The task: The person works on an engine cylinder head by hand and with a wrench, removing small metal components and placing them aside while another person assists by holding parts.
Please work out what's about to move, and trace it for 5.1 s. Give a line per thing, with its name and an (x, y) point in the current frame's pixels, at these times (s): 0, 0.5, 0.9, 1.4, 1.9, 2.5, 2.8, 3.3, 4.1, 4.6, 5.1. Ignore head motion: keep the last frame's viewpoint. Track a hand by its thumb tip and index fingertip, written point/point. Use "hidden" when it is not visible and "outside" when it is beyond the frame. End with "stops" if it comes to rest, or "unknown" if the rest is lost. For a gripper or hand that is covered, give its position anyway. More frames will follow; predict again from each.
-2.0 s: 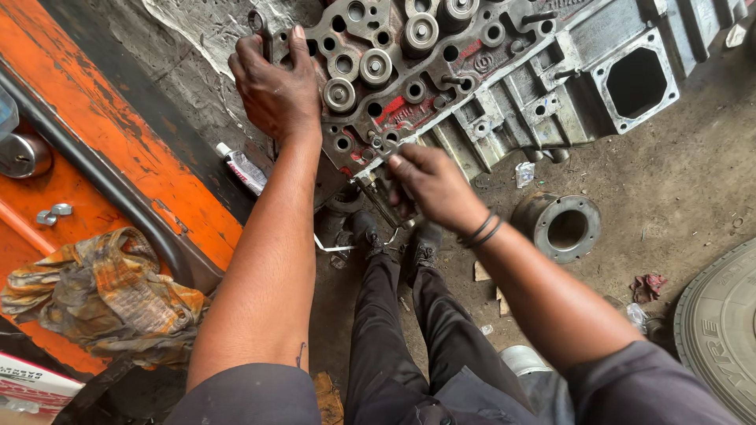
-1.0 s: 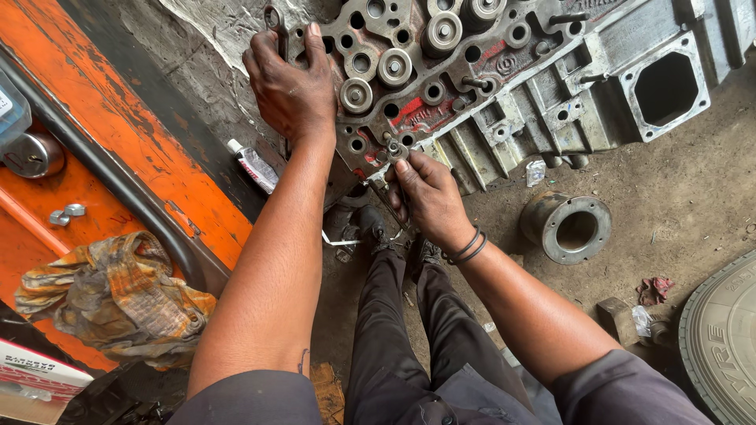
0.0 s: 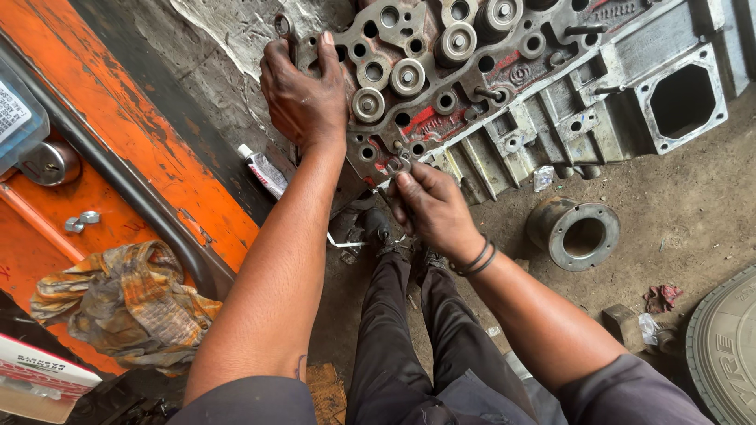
steel open-ended wrench: (405, 195) (414, 186) (413, 187) (412, 189) (408, 191) (399, 189) (394, 188) (389, 188) (409, 191) (412, 195) (422, 183)
right hand: (405, 171)/(397, 191) (409, 163)/(400, 183) (409, 163)/(399, 183) (409, 164)/(397, 185) (407, 175)/(395, 193) (408, 170)/(405, 200) (406, 171)/(401, 198) (401, 167)/(385, 192) (397, 176)/(403, 203) (407, 182)/(404, 210) (404, 180)/(414, 198)

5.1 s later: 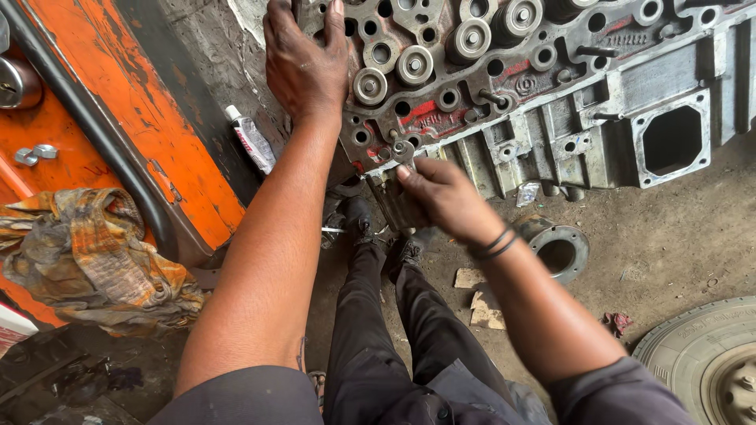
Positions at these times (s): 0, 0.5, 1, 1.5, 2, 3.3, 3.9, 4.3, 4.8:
steel open-ended wrench: (416, 175) (427, 156) (407, 152) (391, 152) (399, 147) (393, 152) outside (403, 169) (371, 188)
right hand: (399, 168)/(405, 188) (392, 148)/(427, 155) (385, 154)/(411, 152) (389, 148)/(401, 139) (386, 151)/(405, 138) (387, 157)/(392, 140) (337, 9)/(346, 21) (409, 153)/(402, 161) (385, 173)/(380, 171)

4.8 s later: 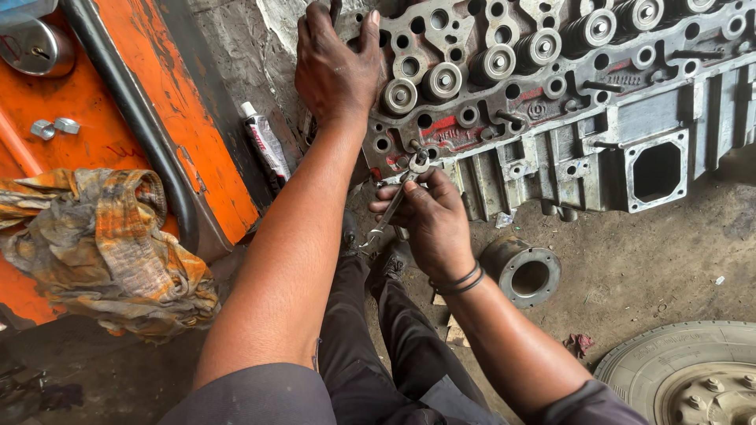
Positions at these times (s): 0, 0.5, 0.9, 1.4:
steel open-ended wrench: (398, 197) (479, 159) (430, 157) (431, 158)
right hand: (415, 184)/(408, 181) (449, 162)/(459, 167) (414, 158)/(442, 161) (417, 150)/(437, 154)

